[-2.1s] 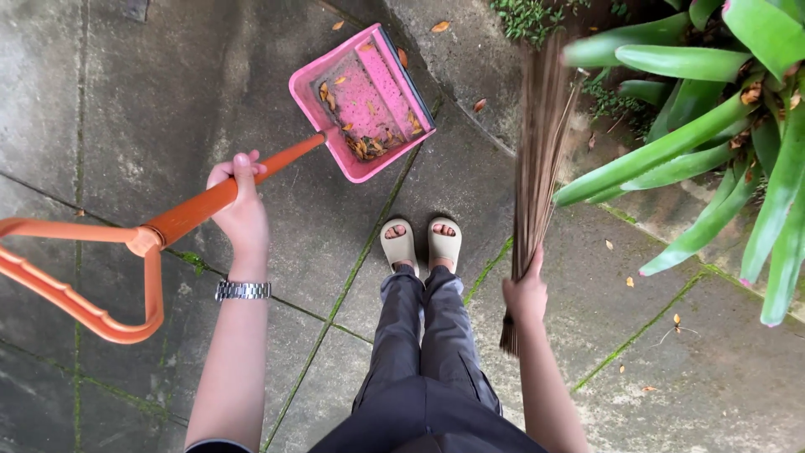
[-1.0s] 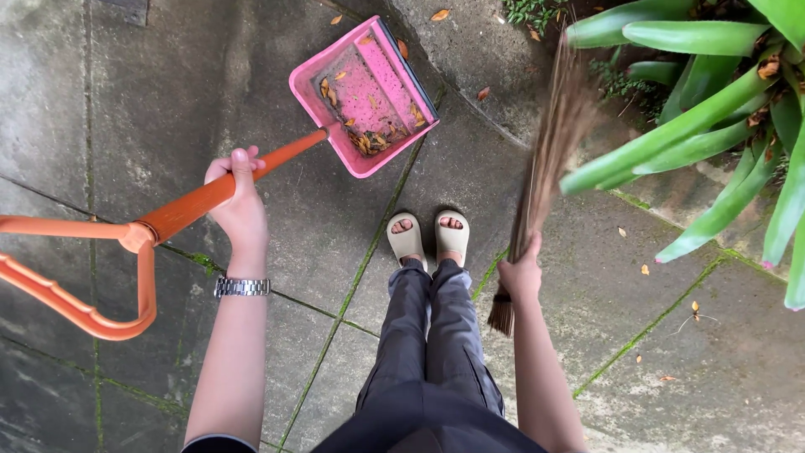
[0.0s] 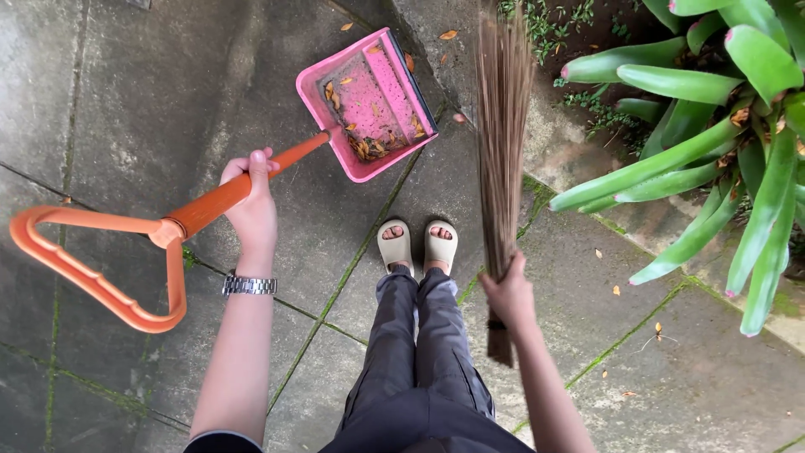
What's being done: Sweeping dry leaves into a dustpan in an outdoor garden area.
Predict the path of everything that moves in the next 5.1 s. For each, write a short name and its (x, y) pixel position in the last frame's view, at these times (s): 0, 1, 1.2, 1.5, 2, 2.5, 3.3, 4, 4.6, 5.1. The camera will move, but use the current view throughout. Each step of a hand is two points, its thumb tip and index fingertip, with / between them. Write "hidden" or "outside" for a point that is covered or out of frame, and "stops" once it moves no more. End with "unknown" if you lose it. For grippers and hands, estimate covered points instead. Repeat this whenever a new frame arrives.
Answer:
pink dustpan with long orange handle: (360, 111) (338, 106) (337, 107) (328, 111) (294, 127) (258, 129) (179, 106) (179, 95) (189, 84) (188, 80)
brown stick broom: (501, 182) (536, 120) (509, 130) (502, 162) (430, 169) (443, 264) (358, 205) (383, 139) (373, 77) (371, 75)
pile of dry orange leaves: (367, 145) (347, 139) (347, 139) (338, 143) (307, 157) (272, 159) (191, 137) (196, 125) (208, 116) (207, 113)
left hand: (256, 153)/(266, 168) (247, 152)/(257, 163) (247, 152)/(257, 165) (214, 159)/(223, 175) (181, 172)/(192, 184) (140, 171)/(152, 186) (86, 139)/(101, 154) (98, 140)/(109, 154) (95, 142)/(108, 155) (83, 148)/(95, 158)
right hand: (483, 275)/(517, 250) (514, 203)/(527, 195) (493, 198)/(510, 193) (502, 237)/(518, 222) (436, 236)/(456, 202) (416, 305)/(427, 301) (360, 274)/(381, 233) (393, 222)/(410, 185) (396, 164)/(414, 119) (405, 160)/(416, 112)

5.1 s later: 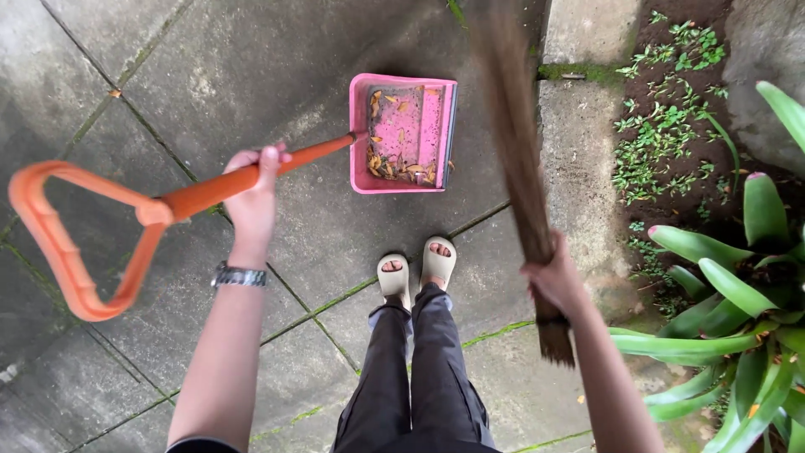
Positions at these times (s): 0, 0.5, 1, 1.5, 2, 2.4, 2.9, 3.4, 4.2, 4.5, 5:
pink dustpan with long orange handle: (395, 133) (380, 107) (368, 117) (354, 124) (333, 123) (330, 115) (377, 74) outside outside outside outside
brown stick broom: (525, 182) (555, 109) (497, 223) (484, 267) (421, 249) (416, 233) (536, 184) (688, 38) outside outside outside
pile of dry orange leaves: (395, 167) (386, 138) (377, 148) (363, 156) (340, 156) (336, 147) (380, 113) outside outside outside outside
left hand: (276, 152)/(278, 162) (261, 144)/(265, 154) (268, 141)/(271, 153) (244, 146)/(250, 156) (242, 135)/(247, 148) (248, 139)/(256, 149) (234, 54)/(248, 65) outside outside outside unknown
right hand: (522, 270)/(546, 231) (547, 183)/(567, 145) (488, 287)/(510, 258) (462, 322)/(480, 304) (407, 302)/(419, 279) (406, 279)/(425, 254) (506, 259)/(521, 241) (639, 121)/(654, 114) outside outside outside

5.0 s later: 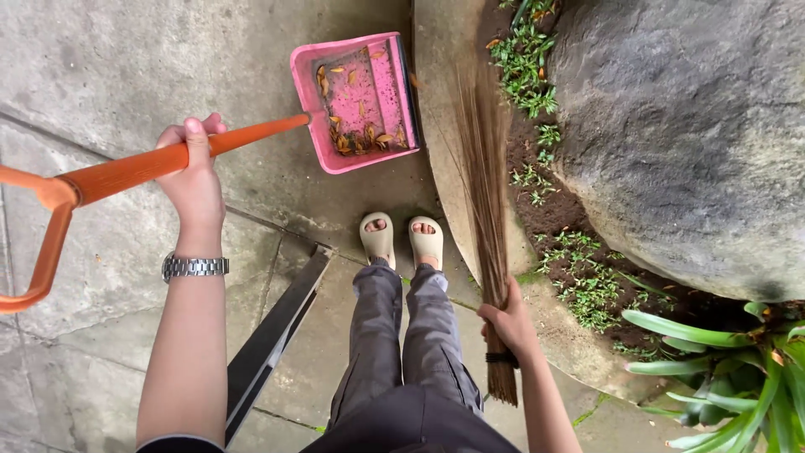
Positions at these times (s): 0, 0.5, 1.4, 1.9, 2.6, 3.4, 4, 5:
pink dustpan with long orange handle: (348, 106) (341, 80) (334, 48) (329, 52) (324, 55) (319, 53) (316, 50) (297, 43)
brown stick broom: (491, 233) (501, 202) (520, 133) (478, 181) (460, 197) (474, 159) (473, 131) (485, 53)
pile of dry orange leaves: (360, 138) (351, 115) (346, 86) (341, 90) (335, 92) (332, 90) (328, 86) (311, 77)
left hand: (193, 119)/(205, 136) (170, 74)/(186, 86) (186, 49)/(200, 71) (193, 52)/(206, 73) (194, 56)/(206, 78) (202, 59)/(214, 80) (204, 59)/(216, 80) (173, 75)/(184, 92)
right hand: (480, 308)/(501, 270) (493, 276)/(508, 243) (508, 212)/(535, 187) (460, 249)/(486, 224) (447, 266)/(473, 232) (461, 223)/(478, 204) (465, 198)/(492, 168) (486, 146)/(517, 99)

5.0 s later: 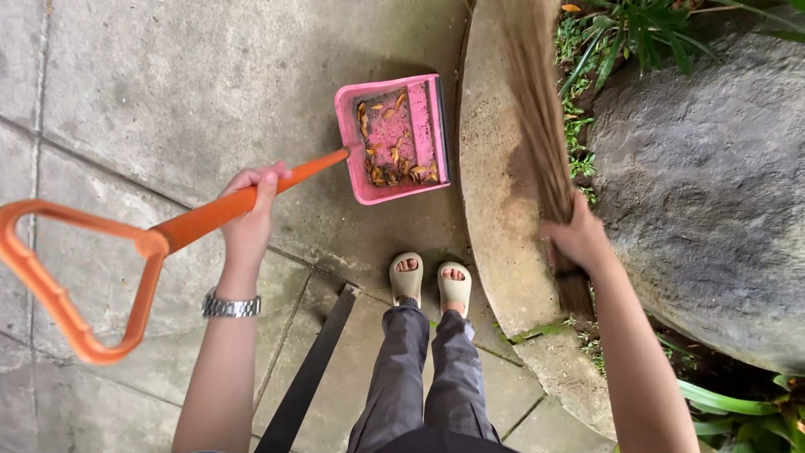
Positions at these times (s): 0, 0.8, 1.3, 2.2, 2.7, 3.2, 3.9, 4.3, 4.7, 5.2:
pink dustpan with long orange handle: (385, 142) (382, 130) (384, 144) (387, 156) (386, 155) (381, 156) (446, 222) outside outside outside
brown stick broom: (547, 145) (557, 159) (541, 245) (491, 252) (492, 252) (469, 260) (700, 415) outside outside outside
pile of dry orange leaves: (394, 172) (390, 161) (393, 174) (397, 188) (396, 187) (389, 188) (446, 258) outside outside outside
left hand: (271, 171)/(277, 184) (286, 159)/(291, 172) (282, 155)/(280, 170) (279, 150)/(280, 168) (283, 154)/(282, 171) (283, 156)/(282, 173) (224, 223)/(231, 229) outside/(697, 395) unknown
right hand: (545, 232)/(575, 188) (554, 238)/(580, 201) (521, 330)/(555, 300) (486, 327)/(518, 285) (487, 329)/(514, 291) (471, 324)/(489, 286) outside outside outside outside

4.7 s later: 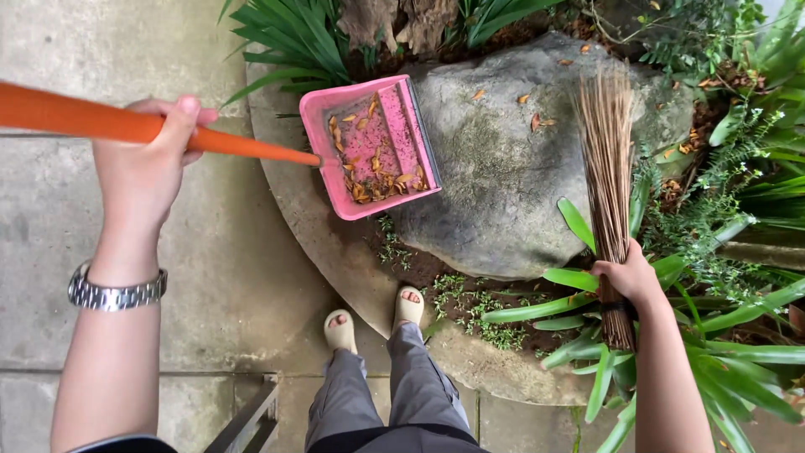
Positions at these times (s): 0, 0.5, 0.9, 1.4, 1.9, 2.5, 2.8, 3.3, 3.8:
pink dustpan with long orange handle: (364, 148) (378, 137) (397, 121) (397, 112) (390, 112) (380, 125) (380, 128) stops
brown stick broom: (610, 208) (611, 243) (613, 172) (627, 124) (575, 214) (487, 219) (486, 260) (600, 258) (552, 251)
pile of dry orange leaves: (375, 185) (389, 173) (408, 155) (409, 146) (401, 145) (392, 159) (393, 162) (399, 167) (396, 169)
left hand: (186, 102)/(190, 119) (213, 40)/(217, 66) outside/(237, 36) outside/(232, 5) outside/(238, 5) outside/(242, 7) outside/(237, 5) outside/(230, 10) outside/(216, 8)
right hand: (595, 267)/(621, 236) (623, 329)/(636, 280) (609, 215)/(619, 198) (620, 171)/(633, 147) (594, 278)/(597, 233) (492, 298)/(507, 247) (485, 323)/(509, 282) (582, 300)/(589, 287) (539, 331)/(565, 287)

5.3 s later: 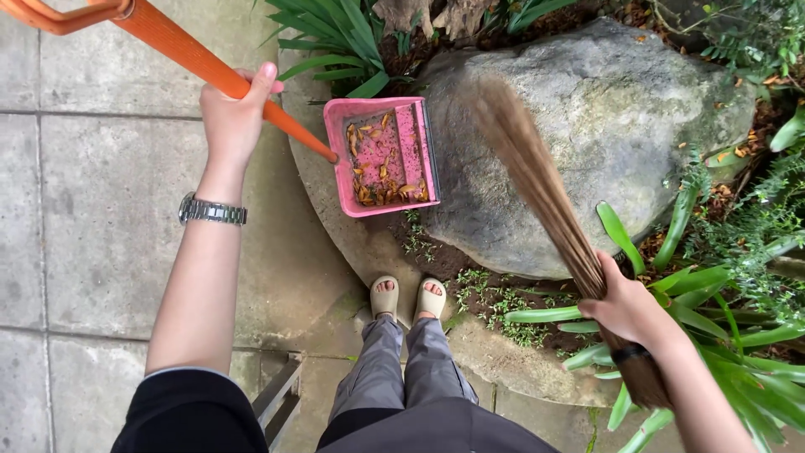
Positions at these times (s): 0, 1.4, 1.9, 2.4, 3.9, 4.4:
pink dustpan with long orange handle: (375, 156) (426, 389) outside outside outside outside
brown stick broom: (569, 239) outside outside outside outside outside
pile of dry orange leaves: (384, 191) (422, 411) outside outside outside outside
left hand: (272, 67)/(272, 93) (322, 342)/(320, 342) outside outside outside outside
right hand: (578, 313)/(593, 254) outside outside outside outside outside

